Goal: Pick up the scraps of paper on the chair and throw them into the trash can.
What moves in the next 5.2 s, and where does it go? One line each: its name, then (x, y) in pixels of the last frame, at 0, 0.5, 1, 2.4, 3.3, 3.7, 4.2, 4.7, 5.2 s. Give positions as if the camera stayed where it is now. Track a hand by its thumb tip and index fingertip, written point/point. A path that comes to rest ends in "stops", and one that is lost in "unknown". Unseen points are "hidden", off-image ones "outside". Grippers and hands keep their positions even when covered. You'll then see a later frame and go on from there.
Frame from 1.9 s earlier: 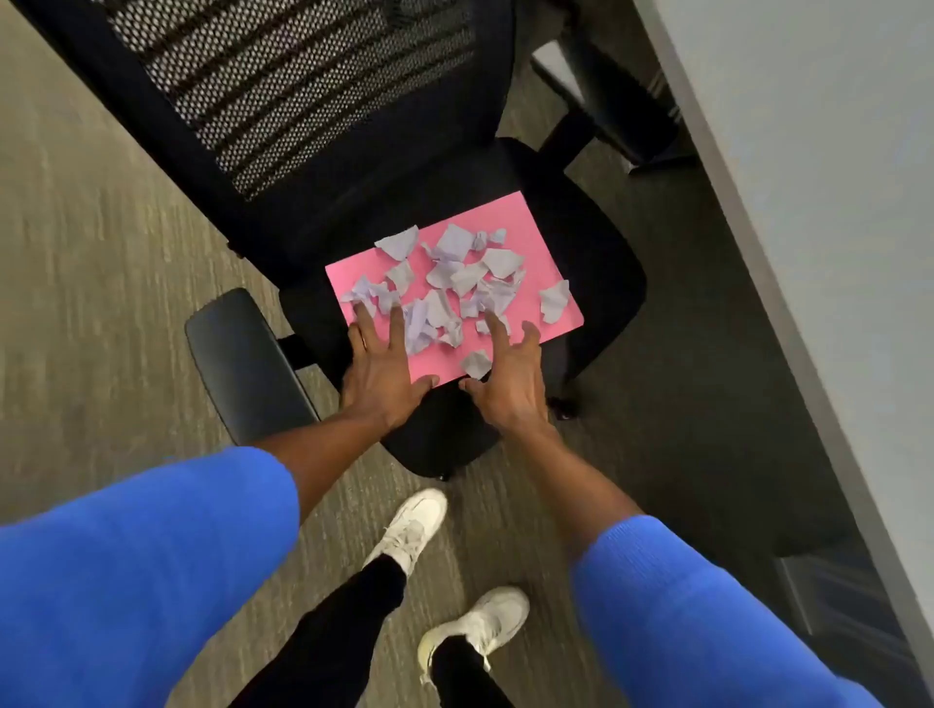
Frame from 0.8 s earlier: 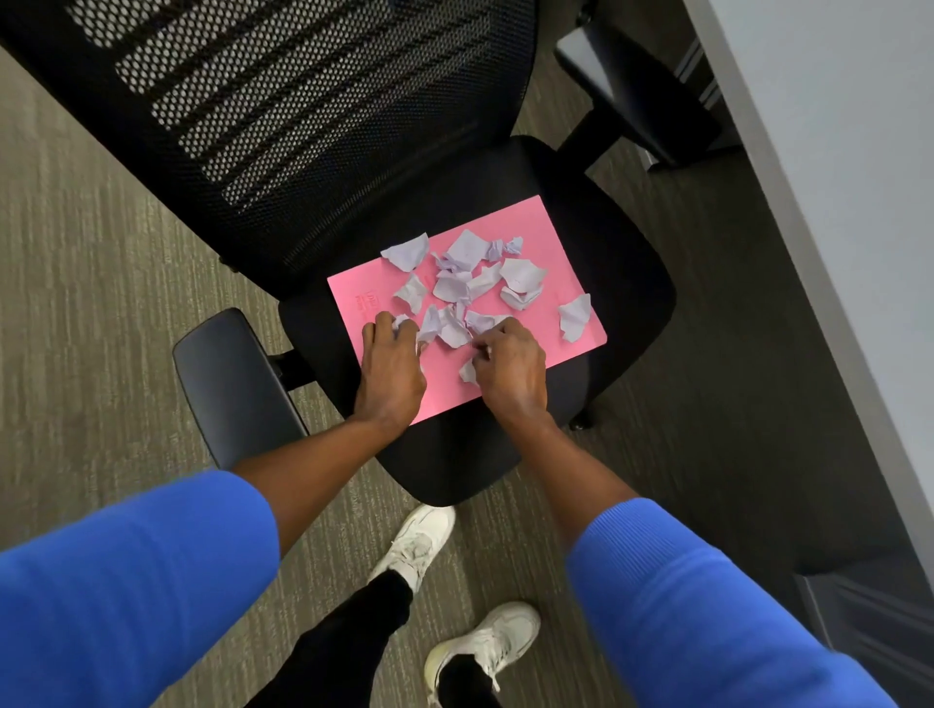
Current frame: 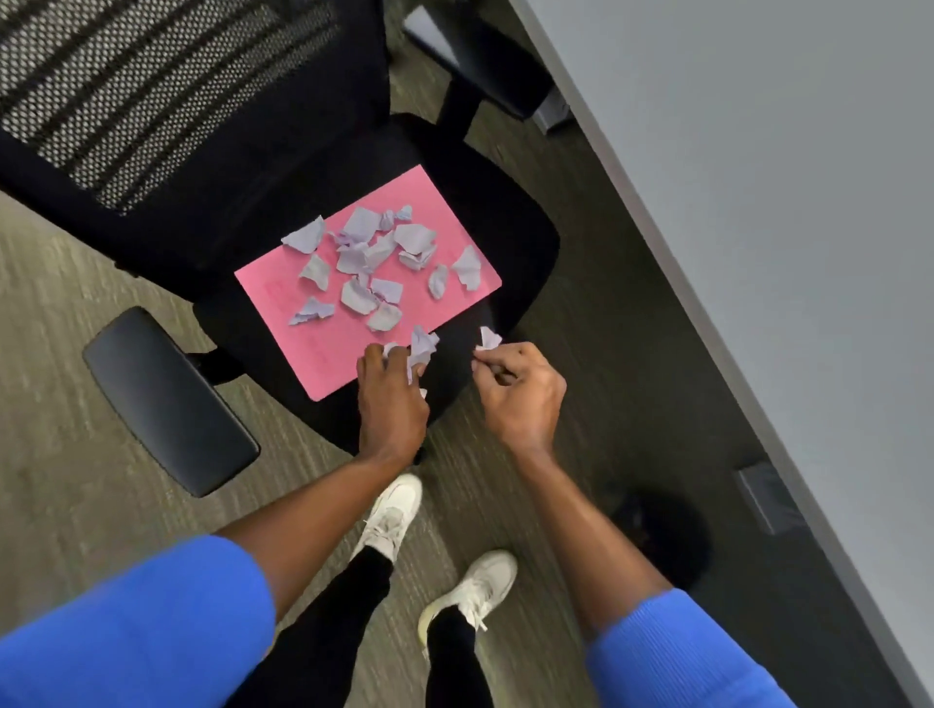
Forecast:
bunch of white paper scraps: (416, 353) (593, 483) (673, 543) hidden hidden hidden hidden hidden hidden
small white paper scrap: (489, 340) (637, 520) (701, 576) hidden hidden hidden hidden hidden hidden
bunch of white paper scraps: (356, 298) (356, 298) (356, 298) (356, 298) (356, 298) (338, 284) (333, 295) (379, 332) (525, 413)
bunch of white paper scraps: (428, 254) (428, 254) (428, 254) (428, 254) (428, 254) (419, 254) (413, 284) (464, 292) (572, 427)
left hand: (408, 375)/(405, 364) (578, 498)/(579, 491) (668, 552)/(656, 528) (573, 504)/(570, 499) (416, 311)/(330, 249) (376, 303)/(347, 277) (351, 324)/(347, 298) (363, 337)/(377, 319) (515, 415)/(524, 408)
right hand: (481, 363)/(479, 355) (624, 538)/(624, 525) (688, 585)/(689, 578) (609, 510)/(617, 491) (414, 298)/(436, 231) (386, 284)/(402, 239) (405, 290)/(413, 290) (455, 298)/(457, 300) (573, 431)/(577, 435)

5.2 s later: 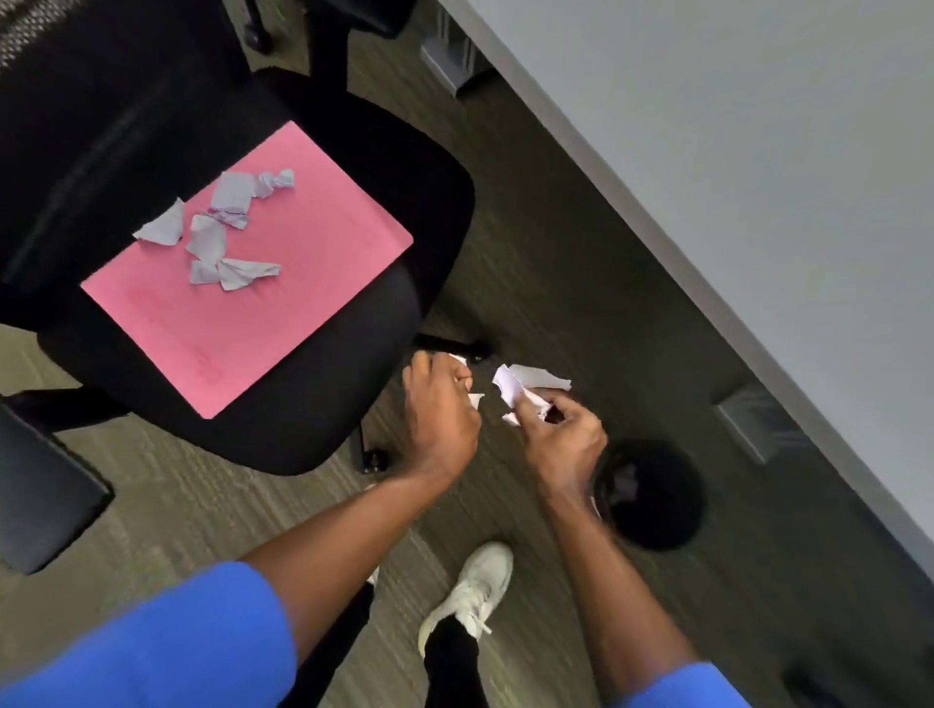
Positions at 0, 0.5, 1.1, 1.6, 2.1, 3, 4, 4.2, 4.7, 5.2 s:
bunch of white paper scraps: (464, 381) (613, 479) (652, 492) hidden hidden hidden hidden hidden hidden hidden
bunch of white paper scraps: (528, 390) (650, 512) (684, 514) hidden hidden hidden hidden hidden hidden hidden
bunch of white paper scraps: (204, 250) (204, 250) (204, 250) (204, 250) (204, 250) (204, 250) (240, 261) (248, 268) (346, 301) (526, 384)
bunch of white paper scraps: (245, 191) (245, 191) (245, 191) (245, 191) (245, 191) (245, 191) (269, 231) (290, 246) (412, 309) (565, 432)
left hand: (454, 386)/(463, 376) (609, 477)/(614, 478) (659, 488)/(638, 483) (665, 465)/(657, 484) (618, 504)/(595, 511) (275, 259)/(146, 205) (202, 263)/(206, 234) (208, 271)/(212, 246) (322, 301)/(332, 287) (512, 390)/(514, 392)
right hand: (523, 391)/(530, 394) (647, 523)/(656, 526) (689, 520)/(692, 522) (677, 522)/(685, 511) (633, 497)/(650, 479) (307, 271)/(318, 192) (265, 228)/(267, 223) (289, 242)/(290, 232) (411, 310)/(414, 307) (567, 446)/(564, 436)

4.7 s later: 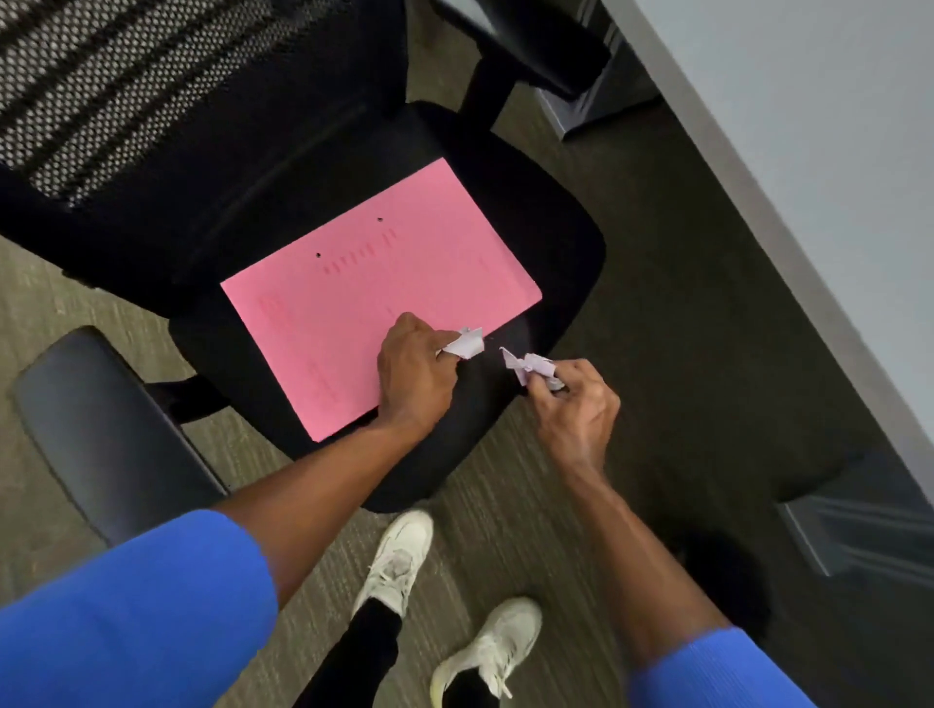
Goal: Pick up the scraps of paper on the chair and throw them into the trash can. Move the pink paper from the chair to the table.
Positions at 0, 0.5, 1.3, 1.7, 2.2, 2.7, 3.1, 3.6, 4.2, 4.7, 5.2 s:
pink paper folder: (382, 295) (382, 295) (382, 295) (382, 295) (382, 295) (382, 295) (382, 295) (382, 295) (418, 325) (469, 385) (551, 448)
bunch of white paper scraps: (463, 345) (619, 459) (719, 604) (723, 601) hidden hidden hidden hidden hidden hidden hidden
bunch of white paper scraps: (531, 368) (657, 522) (759, 648) (760, 646) hidden hidden hidden hidden hidden hidden hidden
left hand: (449, 346)/(458, 332) (622, 474)/(620, 475) (722, 619)/(716, 614) (730, 609)/(722, 592) (744, 630)/(721, 600) (691, 600)/(675, 598) (603, 478)/(590, 488) (415, 276)/(399, 278) (353, 299)/(326, 269) (394, 365)/(367, 361) (457, 450)/(428, 430)
right hand: (534, 371)/(536, 368) (661, 541)/(658, 527) (755, 646)/(755, 639) (761, 646)/(760, 642) (753, 643)/(757, 637) (722, 624)/(729, 620) (620, 520)/(620, 514) (468, 404)/(478, 397) (442, 374)/(488, 367) (524, 454)/(566, 416) (661, 568)/(722, 502)

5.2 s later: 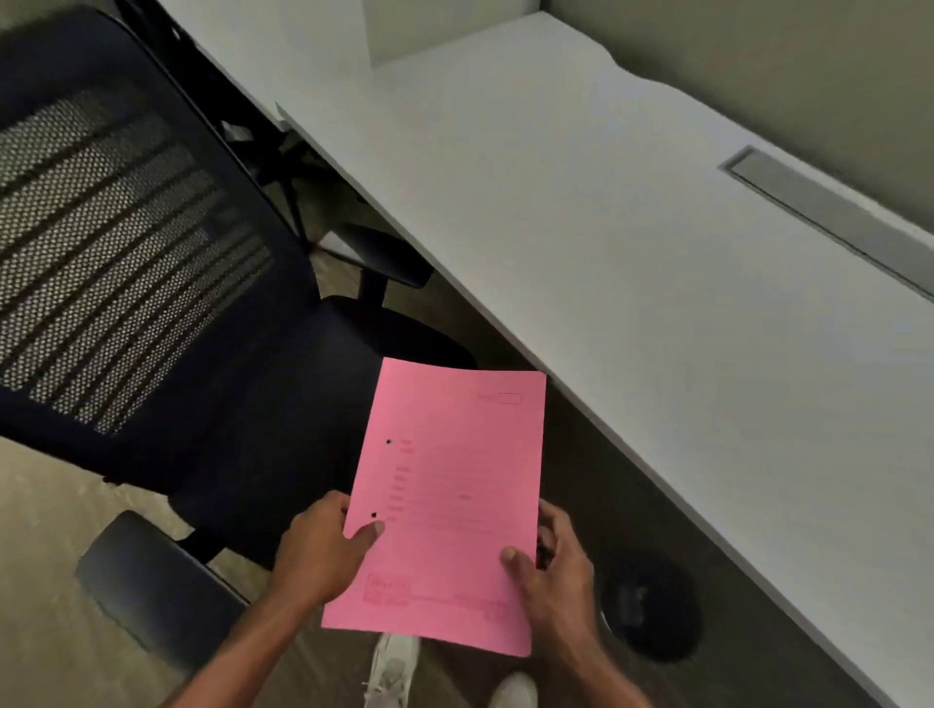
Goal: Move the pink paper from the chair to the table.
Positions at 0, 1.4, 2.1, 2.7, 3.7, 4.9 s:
pink paper folder: (445, 504) (628, 400) (616, 237) (654, 177) (657, 153) (673, 142)
left hand: (380, 518)/(361, 511) (525, 418)/(516, 371) (522, 209)/(519, 184) (596, 151)/(589, 132) (615, 122)/(610, 108) (624, 121)/(608, 109)
right hand: (509, 552)/(533, 503) (743, 459)/(786, 408) (693, 266)/(734, 225) (717, 207)/(745, 167) (691, 171)/(706, 159) (702, 172)/(720, 168)

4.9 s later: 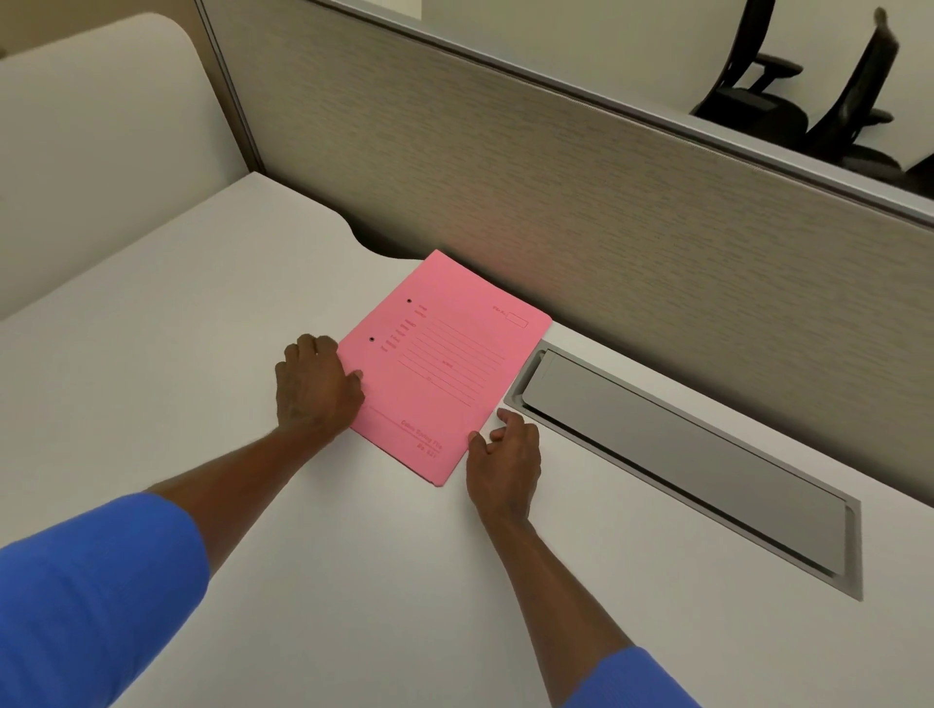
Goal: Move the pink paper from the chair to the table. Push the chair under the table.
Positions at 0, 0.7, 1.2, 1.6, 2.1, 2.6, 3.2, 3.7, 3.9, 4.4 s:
left hand: (353, 374)/(329, 354) (206, 649)/(195, 670) outside outside unknown
right hand: (475, 431)/(501, 411) outside/(453, 671) outside outside outside unknown

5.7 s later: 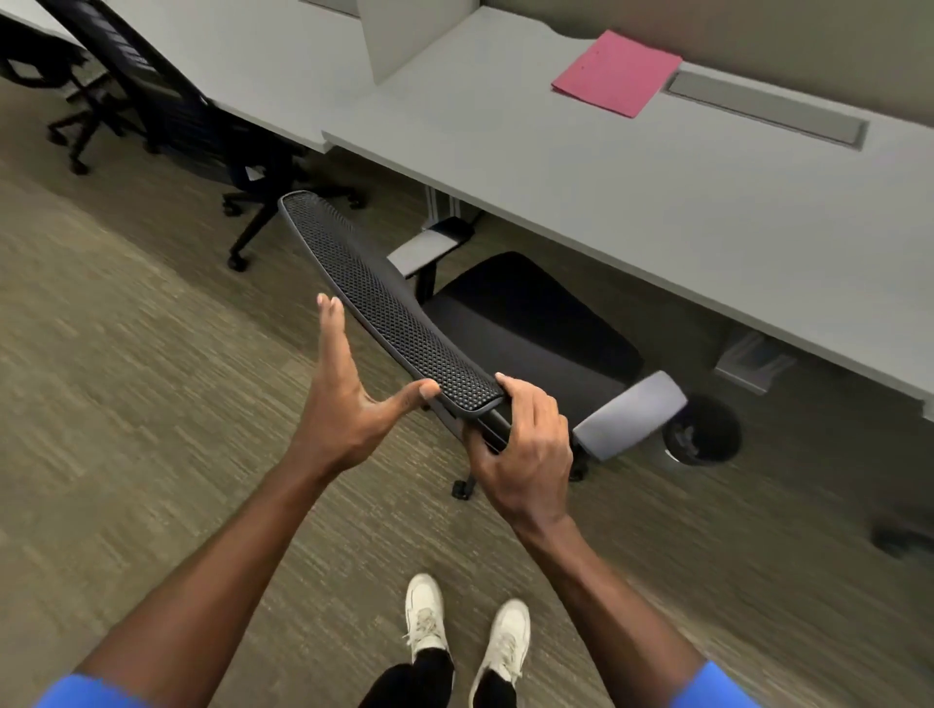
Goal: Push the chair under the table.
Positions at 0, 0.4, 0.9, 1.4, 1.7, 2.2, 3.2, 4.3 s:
black mesh office chair: (467, 358) (479, 352) (485, 346) (507, 339) (514, 323) (528, 299) (547, 279) (554, 273)
left hand: (435, 388)/(337, 298) (350, 305)/(332, 240) (370, 285)/(357, 223) (415, 282)/(390, 228) (438, 262)/(412, 215) (479, 222)/(452, 186) (517, 184)/(484, 156) (507, 177)/(483, 143)
right hand: (469, 418)/(504, 378) (434, 384)/(493, 369) (470, 364)/(518, 343) (533, 343)/(565, 315) (562, 316)/(589, 291) (607, 267)/(626, 247) (641, 219)/(654, 206) (626, 214)/(685, 183)

